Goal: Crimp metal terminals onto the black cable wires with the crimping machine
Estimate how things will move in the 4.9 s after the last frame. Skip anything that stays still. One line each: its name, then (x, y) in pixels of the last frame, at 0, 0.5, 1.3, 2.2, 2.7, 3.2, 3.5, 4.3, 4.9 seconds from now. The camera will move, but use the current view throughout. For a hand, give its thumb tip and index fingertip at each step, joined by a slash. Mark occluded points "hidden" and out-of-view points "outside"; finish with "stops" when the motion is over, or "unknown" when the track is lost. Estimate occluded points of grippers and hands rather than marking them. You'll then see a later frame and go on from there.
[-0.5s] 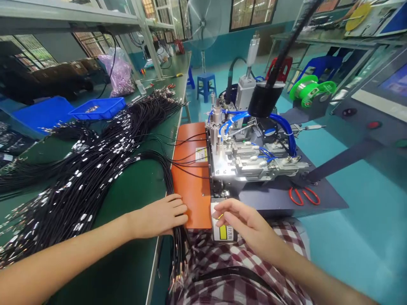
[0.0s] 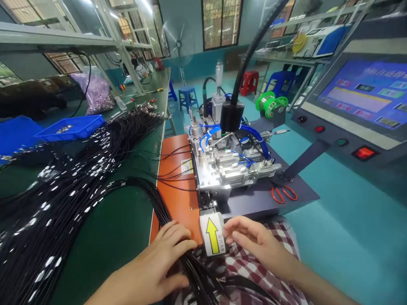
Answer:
single black cable: hidden hidden (186, 223) (189, 230) (192, 221) (202, 237) (209, 224) (207, 214) (204, 212)
left hand: (188, 271)/(199, 253) (175, 226)/(181, 227) (176, 222)/(179, 227) (168, 179)/(172, 184) (177, 221)/(183, 213) (202, 240)/(208, 239) (213, 227)/(215, 232) (217, 212)/(219, 221) (215, 212)/(209, 218)
right hand: (232, 232)/(226, 232) (223, 223)/(221, 228) (218, 227)/(214, 230) (216, 229)/(215, 238) (222, 222)/(217, 227) (215, 234)/(210, 229) (223, 222)/(224, 230) (220, 204)/(222, 214) (220, 202)/(222, 211)

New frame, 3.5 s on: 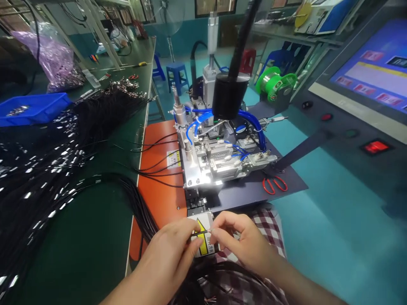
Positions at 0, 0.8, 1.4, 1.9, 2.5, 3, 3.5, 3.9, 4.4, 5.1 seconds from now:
single black cable: (196, 234) (193, 222) (191, 219) (192, 218) (191, 217) (193, 218) (196, 214) (196, 217) stops
left hand: (201, 239)/(203, 243) (205, 221)/(208, 229) (203, 218)/(197, 224) (199, 212)/(204, 222) (199, 212)/(202, 225) (201, 214)/(202, 224) (204, 209)/(204, 210) (204, 216)/(204, 222) (206, 219)/(204, 228) (202, 215)/(203, 221)
right hand: (212, 230)/(214, 239) (209, 210)/(211, 220) (210, 207)/(211, 215) (208, 205)/(206, 207) (203, 209)/(203, 209) (203, 219)/(203, 227) (203, 216)/(206, 225) (213, 205)/(210, 209) (203, 211)/(206, 217) (207, 208)/(209, 210)

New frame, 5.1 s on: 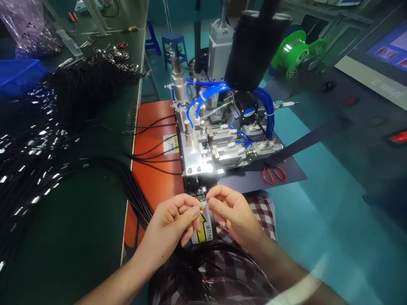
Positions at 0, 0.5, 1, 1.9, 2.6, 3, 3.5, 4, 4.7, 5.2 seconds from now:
single black cable: (194, 208) (193, 207) (193, 207) (194, 207) (195, 214) (196, 211) (196, 210) (200, 214) (195, 190) (195, 192)
left hand: (202, 205)/(203, 211) (202, 204)/(202, 210) (204, 205)/(202, 210) (205, 205)/(201, 211) (205, 211)/(203, 217) (205, 208)/(203, 217) (206, 207)/(202, 214) (211, 214)/(206, 213) (194, 196)/(203, 191) (191, 195)/(204, 189)
right hand: (208, 199)/(209, 200) (209, 202)/(209, 206) (207, 204)/(209, 206) (202, 205)/(206, 208) (206, 210)/(204, 213) (211, 204)/(208, 209) (206, 206)/(208, 212) (207, 206)/(211, 214) (209, 185)/(211, 191) (208, 185)/(210, 191)

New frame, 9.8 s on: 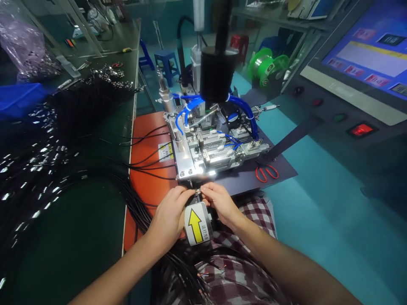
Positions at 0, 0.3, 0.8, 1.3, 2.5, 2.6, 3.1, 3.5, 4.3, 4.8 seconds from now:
single black cable: (188, 195) (174, 203) (176, 204) (174, 208) hidden hidden hidden hidden (153, 180) (153, 180)
single black cable: hidden hidden hidden hidden hidden hidden hidden (178, 238) (193, 202) (195, 196)
left hand: (186, 202)/(197, 193) (162, 224)/(168, 205) (164, 226)/(170, 204) (160, 227)/(169, 205) (162, 236)/(166, 240) (158, 241)/(162, 249) (151, 250)/(152, 259) (160, 239)/(174, 227) (198, 203)/(203, 203) (202, 197)/(205, 195)
right hand: (199, 186)/(203, 193) (199, 189)/(204, 194) (206, 188)/(207, 194) (232, 210)/(235, 212) (234, 218)/(238, 228) (232, 223)/(236, 232) (210, 264)/(197, 262) (206, 254)/(200, 259) (217, 195)/(212, 201) (206, 196)/(208, 203)

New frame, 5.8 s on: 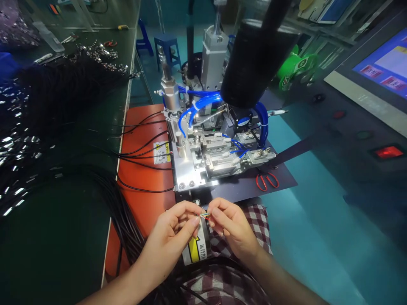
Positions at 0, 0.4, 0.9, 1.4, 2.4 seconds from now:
left hand: (204, 217)/(204, 216) (204, 217)/(203, 216) (205, 218)/(205, 217) (205, 219)/(206, 224) (207, 222)/(205, 231)
right hand: (211, 207)/(210, 215) (209, 213)/(210, 219) (209, 214)/(211, 219) stops

